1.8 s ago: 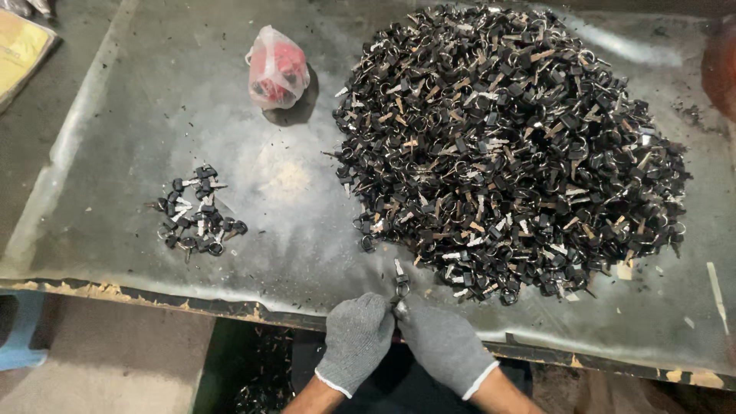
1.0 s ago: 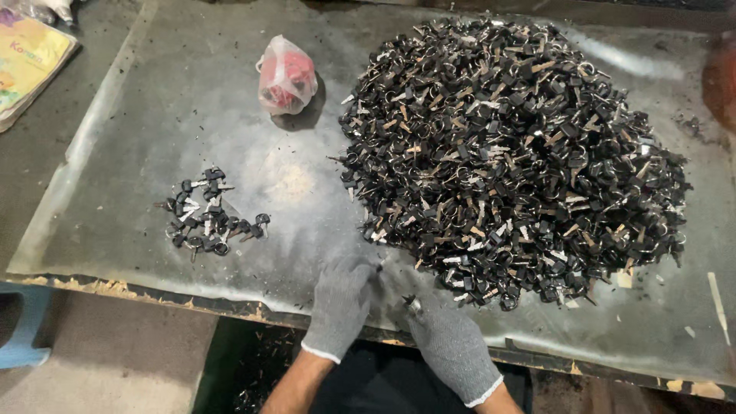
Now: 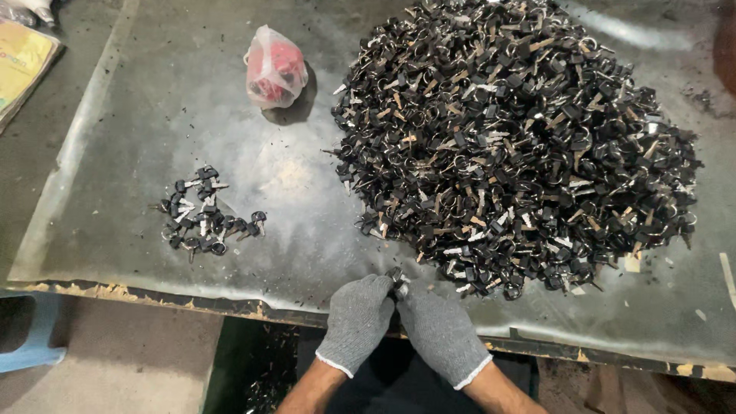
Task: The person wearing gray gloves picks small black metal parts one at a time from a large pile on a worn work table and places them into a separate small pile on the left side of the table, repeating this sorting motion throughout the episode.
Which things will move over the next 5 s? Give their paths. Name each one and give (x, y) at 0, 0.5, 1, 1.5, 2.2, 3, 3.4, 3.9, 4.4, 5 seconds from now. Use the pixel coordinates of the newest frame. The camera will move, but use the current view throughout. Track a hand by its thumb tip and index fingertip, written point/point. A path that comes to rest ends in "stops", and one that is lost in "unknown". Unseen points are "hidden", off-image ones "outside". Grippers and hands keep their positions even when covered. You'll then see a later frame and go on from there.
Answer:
small silver lock cylinder: (403, 290) (411, 299) (420, 280) (406, 291) (409, 297) (413, 305) (421, 302) (422, 303) (441, 300) (444, 297)
left hand: (387, 300)/(387, 292) (392, 303)/(395, 286) (392, 300)/(397, 287) (389, 301)/(393, 292) (388, 305)/(398, 285) (394, 311)/(388, 313) (404, 317)/(387, 318) (400, 288)/(398, 276) (405, 289)/(411, 279) (401, 293)/(408, 272)
right hand: (407, 310)/(409, 279) (415, 320)/(424, 276) (420, 296)/(424, 280) (416, 306)/(414, 283) (415, 310)/(414, 297) (404, 324)/(412, 302) (421, 318)/(423, 295) (425, 321)/(436, 303) (437, 316)/(452, 310) (440, 314)/(452, 304)

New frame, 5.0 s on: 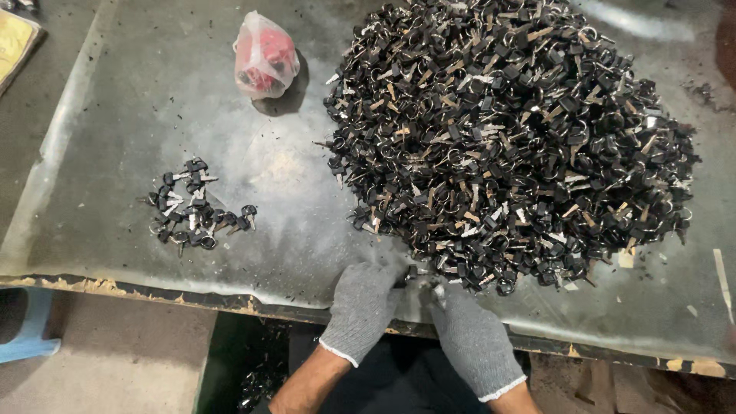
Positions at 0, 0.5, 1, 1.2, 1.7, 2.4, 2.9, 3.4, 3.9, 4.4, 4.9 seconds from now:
small silver lock cylinder: (438, 291) (415, 291) (416, 289) (410, 296) (423, 300) (416, 293) (426, 294) (413, 323) (410, 297) (410, 289) (408, 289)
black-headed keys on a ring: (413, 274) (409, 275) (407, 278) (408, 278) (412, 285) (410, 288) (296, 244) (215, 245) stops
black-headed keys on a ring: hidden hidden hidden hidden (364, 219) (364, 219) (364, 219) (414, 302) (399, 277) (399, 279) (405, 273)
left hand: (395, 288)/(402, 267) (393, 297)/(395, 282) (396, 297)/(397, 269) (395, 298)/(403, 278) (399, 300)/(392, 293) (400, 304)/(394, 307) (340, 259)/(327, 247) (410, 302)/(411, 289) (387, 294)/(391, 277) (384, 295)/(388, 282) (388, 294)/(390, 284)
right hand: (434, 309)/(446, 299) (422, 311)/(430, 302) (418, 305)/(418, 261) (418, 309)/(428, 282) (425, 317)/(436, 292) (422, 314)/(428, 304) (423, 313)/(434, 282) (418, 335)/(421, 324) (406, 309)/(411, 257) (410, 311)/(410, 265) (415, 295)/(429, 260)

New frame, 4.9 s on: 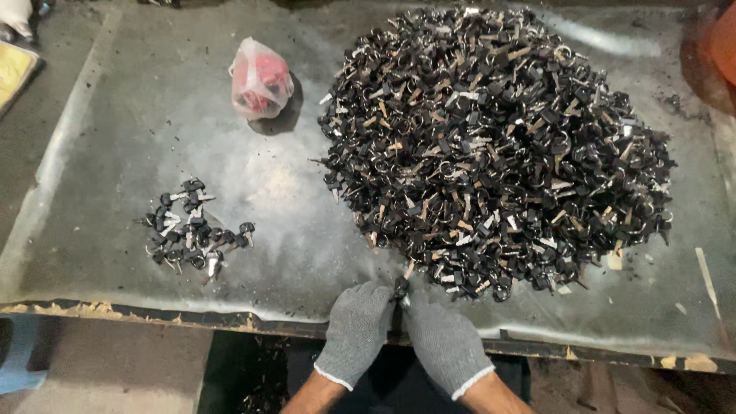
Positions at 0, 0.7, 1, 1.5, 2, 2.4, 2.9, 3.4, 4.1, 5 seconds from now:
small silver lock cylinder: (406, 300) (403, 296) (402, 311) (405, 296) (424, 293) (401, 299) (402, 297) (403, 295) (407, 300) (410, 288)
left hand: (387, 306)/(389, 296) (384, 307)/(384, 295) (385, 314)/(380, 308) (391, 310)/(379, 312) (393, 299)/(392, 287) (387, 302)/(387, 291) (387, 301)/(386, 297) (385, 305)/(387, 296) (389, 306)/(389, 295) (384, 309)/(381, 292)
right hand: (414, 306)/(426, 271) (408, 310)/(418, 285) (414, 323)/(413, 308) (404, 314)/(407, 273) (421, 311)/(433, 300) (408, 314)/(414, 300) (422, 311)/(418, 285) (412, 309)/(412, 284) (414, 311)/(426, 271) (412, 304)/(419, 278)

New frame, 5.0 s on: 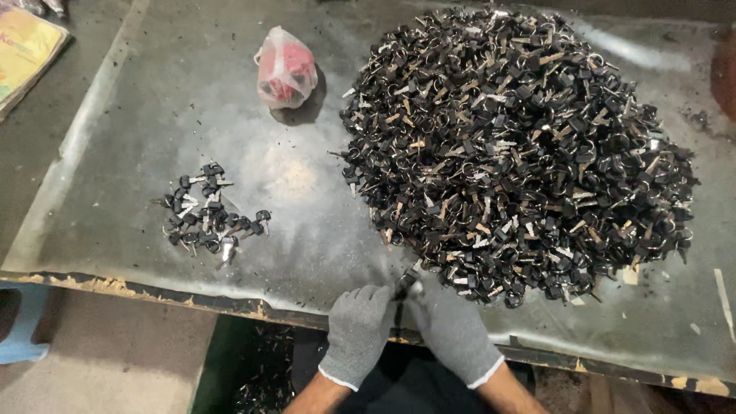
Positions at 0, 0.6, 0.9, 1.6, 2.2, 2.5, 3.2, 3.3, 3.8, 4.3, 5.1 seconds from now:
small silver lock cylinder: (417, 287) (415, 298) (420, 302) (418, 315) (417, 326) (416, 326) (409, 299) (413, 301) (409, 292) (411, 293) (420, 310)
black-headed keys on a ring: (407, 279) (407, 290) (409, 289) (275, 232) stops
black-headed keys on a ring: hidden hidden hidden hidden (415, 298) (416, 295) (406, 286) (408, 287) (406, 277) (409, 280) (415, 292)
left hand: (391, 306)/(389, 289) (396, 310)/(389, 308) (399, 310)/(389, 311) (420, 282)/(419, 271) (407, 310)/(408, 295) (407, 305)/(409, 281) (394, 304)/(395, 293) (394, 306)/(395, 293) (394, 303)/(396, 293) (395, 302)/(397, 285) (393, 309)/(389, 304)
right hand: (419, 304)/(427, 278) (413, 317)/(417, 272) (415, 323)/(422, 273) (434, 337)/(427, 305) (417, 343)/(428, 307) (417, 341)/(424, 308) (422, 309)/(431, 297) (421, 320)/(428, 300) (421, 307)/(429, 286) (414, 312)/(427, 293) (425, 329)/(427, 308)

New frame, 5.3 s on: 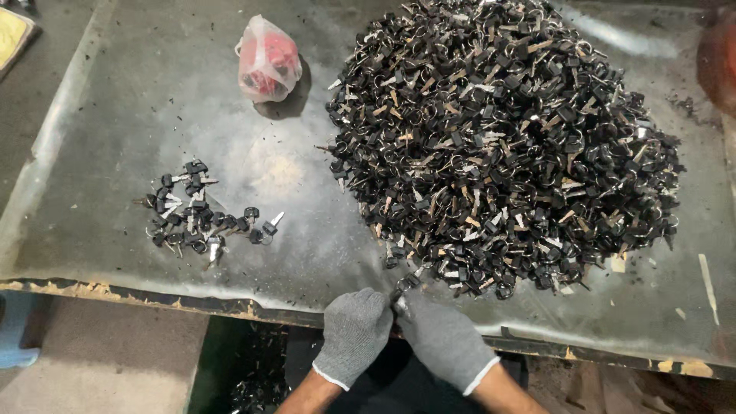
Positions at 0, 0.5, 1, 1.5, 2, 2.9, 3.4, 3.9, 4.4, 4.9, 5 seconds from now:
small silver lock cylinder: (400, 304) (424, 310) (436, 292) (402, 298) (399, 287) (404, 286) (402, 281) (407, 285) (404, 294) (401, 303) (400, 300)
black-headed keys on a ring: (407, 283) (409, 301) hidden hidden hidden hidden hidden hidden hidden hidden hidden
black-headed keys on a ring: hidden hidden (412, 288) (399, 286) (397, 279) (397, 273) (404, 270) stops
left hand: (387, 311)/(383, 310) (400, 321)/(400, 308) (400, 297)/(398, 267) (388, 301)/(390, 289) (386, 297)/(386, 288) (388, 291)/(386, 279) (387, 289)/(387, 265) (391, 294)/(392, 284) (387, 300)/(392, 284) stops
right hand: (404, 321)/(410, 305) (420, 325)/(421, 282) (430, 303)/(442, 292) (407, 307)/(417, 283) (415, 290)/(420, 256) (400, 303)/(412, 281) (410, 299)/(419, 282) (406, 303)/(416, 284) (413, 304)/(425, 296) (413, 316)/(421, 310) (411, 316)/(416, 308)

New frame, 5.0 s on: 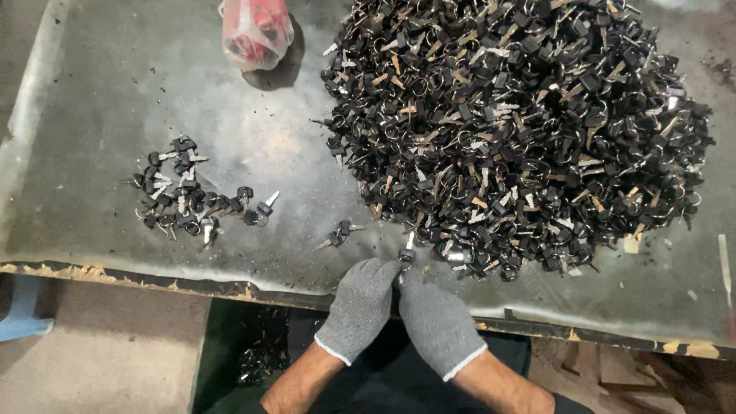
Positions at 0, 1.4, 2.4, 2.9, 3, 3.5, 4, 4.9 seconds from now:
small silver lock cylinder: (401, 278) (407, 274) (417, 270) (413, 272) (408, 269) (404, 274) (409, 283) (405, 299)
left hand: (387, 285)/(395, 266) (388, 286)/(393, 268) (385, 279)/(390, 260) (384, 273)/(388, 259) (386, 278)/(390, 265) (386, 283)/(398, 259) (387, 285)/(384, 280) (403, 270)/(421, 249)
right hand: (412, 295)/(418, 286) (412, 281)/(422, 261) (411, 287)/(421, 267) (410, 282)/(413, 241) (406, 290)/(407, 235) (416, 284)/(423, 265) (417, 299)/(425, 269) (406, 319)/(411, 301)

